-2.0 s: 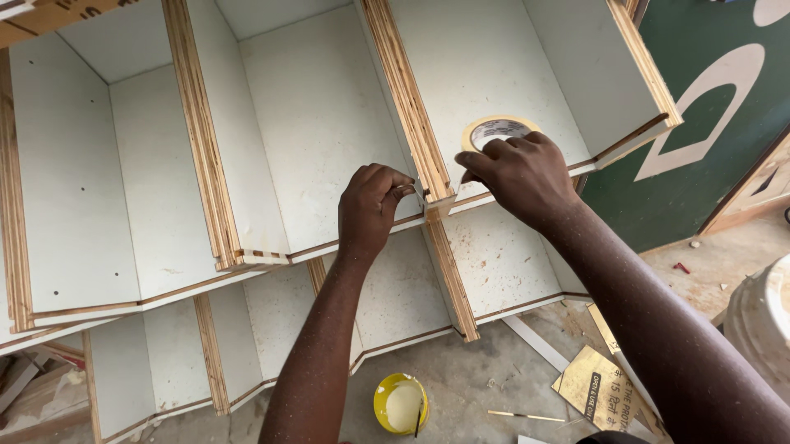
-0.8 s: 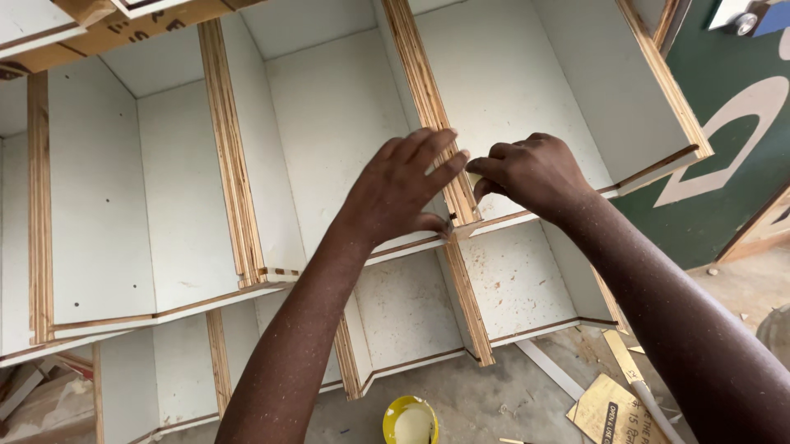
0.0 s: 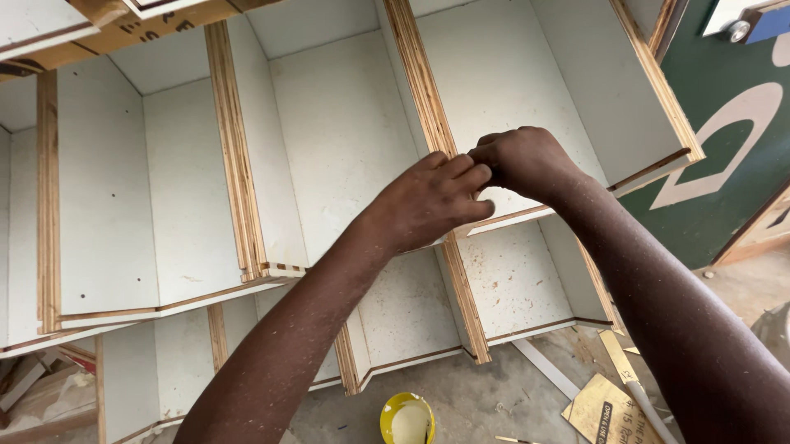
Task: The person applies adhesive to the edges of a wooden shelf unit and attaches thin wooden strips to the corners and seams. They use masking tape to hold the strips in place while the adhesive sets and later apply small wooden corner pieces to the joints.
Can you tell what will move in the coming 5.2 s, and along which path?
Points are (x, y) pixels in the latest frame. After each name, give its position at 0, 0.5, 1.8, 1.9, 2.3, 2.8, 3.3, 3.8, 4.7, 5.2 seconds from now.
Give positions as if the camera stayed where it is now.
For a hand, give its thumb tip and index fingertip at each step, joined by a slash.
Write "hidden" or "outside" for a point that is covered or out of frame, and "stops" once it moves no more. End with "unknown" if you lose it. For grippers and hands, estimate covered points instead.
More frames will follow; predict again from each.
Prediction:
roll of masking tape: hidden hidden (498, 179) (492, 184) (495, 174) (527, 212) (518, 263) (521, 216) (513, 203) (508, 196)
left hand: (457, 208)/(473, 205) (458, 202)/(465, 200) (426, 215)/(471, 153) (439, 218)/(471, 158) (428, 156)/(453, 135) (502, 240)/(490, 216) (474, 267)/(467, 264) (451, 237)/(443, 240) (433, 230)/(429, 233) (431, 228)/(426, 230)
right hand: (478, 178)/(483, 170) (478, 177)/(476, 168) (480, 191)/(513, 146) (470, 185)/(500, 147) (493, 159)/(507, 132) (510, 250)/(504, 218) (487, 294)/(486, 244) (492, 256)/(489, 216) (485, 225)/(485, 200) (482, 220)/(484, 194)

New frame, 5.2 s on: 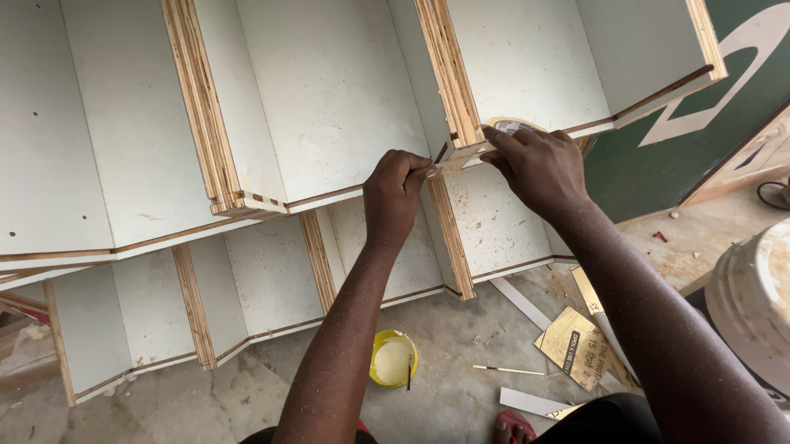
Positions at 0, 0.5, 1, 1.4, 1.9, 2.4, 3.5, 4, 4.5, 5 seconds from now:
roll of masking tape: (512, 133) (507, 117) (490, 113) hidden hidden hidden (584, 110) (518, 190) (481, 228) (494, 227)
left hand: (428, 166)/(423, 168) (433, 153)/(426, 151) (435, 148)/(423, 141) (437, 139)/(426, 98) (466, 147)/(487, 144) (447, 191)/(472, 127) (465, 172)/(460, 115) (485, 217)/(468, 186) (455, 228)/(453, 218) (453, 223)/(450, 221)
right hand: (483, 159)/(486, 131) (492, 146)/(488, 121) (488, 130)/(486, 119) (481, 124)/(480, 119) (482, 117)/(493, 108) (474, 103)/(460, 90) (592, 94)/(618, 66) (503, 214)/(504, 170) (466, 263)/(460, 208) (469, 263)/(464, 200)

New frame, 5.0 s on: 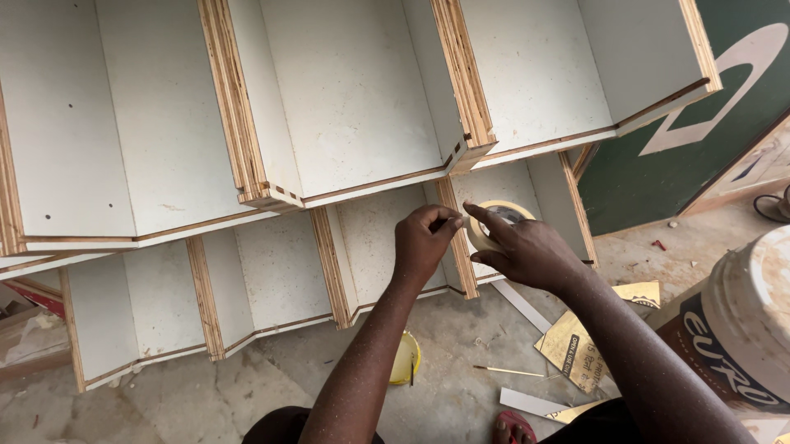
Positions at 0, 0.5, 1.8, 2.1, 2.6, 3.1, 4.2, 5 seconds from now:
roll of masking tape: (499, 224) (493, 226) (559, 156) (557, 155) (540, 119) (510, 94) (505, 89) (494, 90)
left hand: (459, 221)/(457, 219) (456, 222)/(449, 214) (420, 182)/(418, 180) (418, 176)/(417, 176) (432, 149)/(429, 149) (430, 145)/(426, 147) (425, 134)/(408, 128) (435, 175)/(455, 164)
right hand: (474, 259)/(470, 199) (477, 260)/(472, 205) (505, 168)/(522, 165) (504, 164)/(522, 163) (510, 138)/(504, 127) (486, 125)/(492, 122) (477, 115)/(488, 122) (469, 121)/(477, 115)

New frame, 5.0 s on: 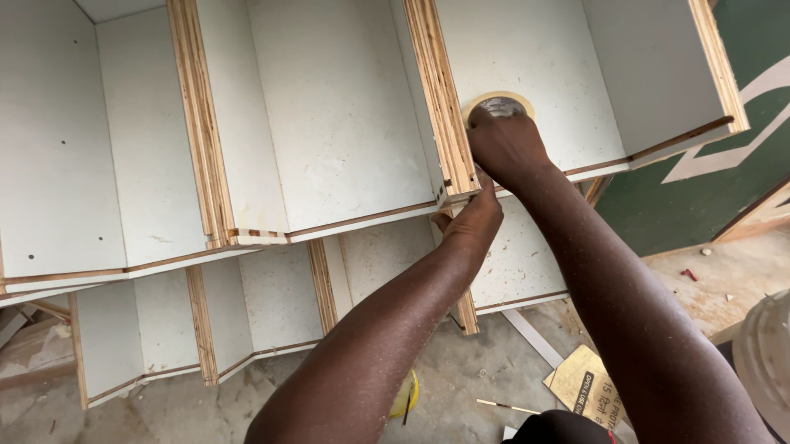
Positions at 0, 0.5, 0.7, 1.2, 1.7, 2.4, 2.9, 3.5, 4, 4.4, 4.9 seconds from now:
roll of masking tape: (499, 113) (500, 119) (495, 119) (493, 112) (499, 113) (502, 118) (503, 115) (509, 121) (585, 136) (604, 153) (533, 174)
left hand: (432, 208)/(455, 195) (432, 203)/(457, 188) (432, 203)/(456, 188) (432, 202)/(456, 189) (430, 200)/(454, 187) (432, 204)/(456, 189) (431, 202)/(458, 186) (431, 199)/(456, 183) (437, 220)/(460, 184) (455, 213)/(455, 175) (442, 201)/(429, 180)
right hand: (471, 147)/(480, 140) (475, 159)/(467, 145) (473, 162)/(466, 145) (467, 161)/(464, 143) (463, 159)/(466, 144) (471, 157)/(467, 138) (472, 159)/(469, 141) (487, 148)/(489, 145) (580, 127)/(598, 103) (575, 164)/(590, 149) (505, 197)/(549, 142)

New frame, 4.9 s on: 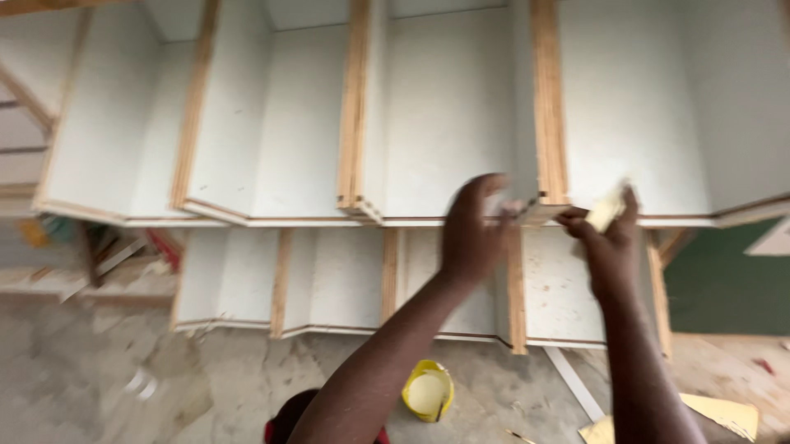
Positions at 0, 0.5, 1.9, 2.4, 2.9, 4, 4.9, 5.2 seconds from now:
roll of masking tape: (605, 210) (586, 214) (604, 218) (617, 210) (522, 224) (422, 327) (611, 398) (641, 425)
left hand: (519, 209)/(511, 190) (506, 204)/(507, 199) (527, 220)/(516, 213) (508, 222)/(508, 210) (410, 246)/(407, 241) (281, 240)/(267, 227) (504, 336)/(518, 311) (620, 381)/(615, 374)
right hand: (574, 225)/(626, 185) (564, 217)/(611, 173) (537, 226)/(582, 184) (550, 224)/(595, 180) (454, 274)/(461, 217) (349, 297)/(354, 277) (549, 407)/(609, 363) (586, 402)/(674, 380)

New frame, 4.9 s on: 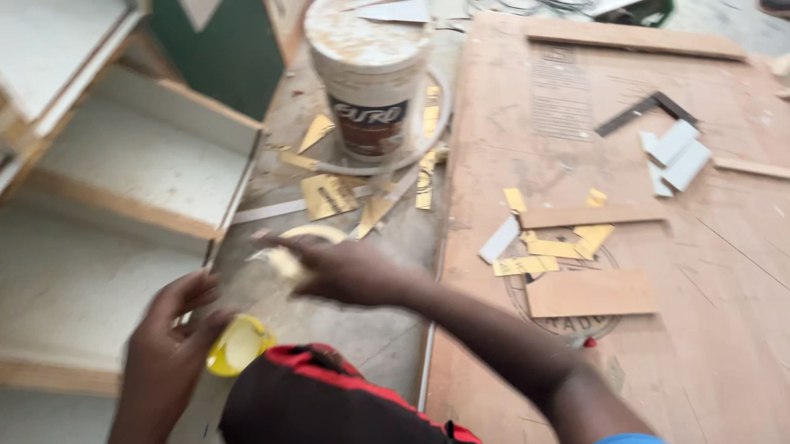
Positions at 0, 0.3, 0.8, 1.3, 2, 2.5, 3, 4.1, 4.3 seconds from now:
roll of masking tape: (309, 250) (331, 241) (423, 232) (462, 279) (462, 279) hidden hidden hidden hidden
small laminate strip with yellow printed film: (525, 265) (525, 265) (525, 265) (526, 239) (370, 229) hidden hidden outside outside
left hand: (221, 313)/(197, 288) (301, 227)/(294, 228) (344, 192)/(340, 193) (352, 227)/(345, 222) (158, 278)/(168, 276) outside unknown
right hand: (305, 294)/(284, 226) (310, 261)/(311, 189) (397, 241)/(406, 203) (497, 251)/(495, 238) (383, 202)/(381, 193) outside outside outside outside

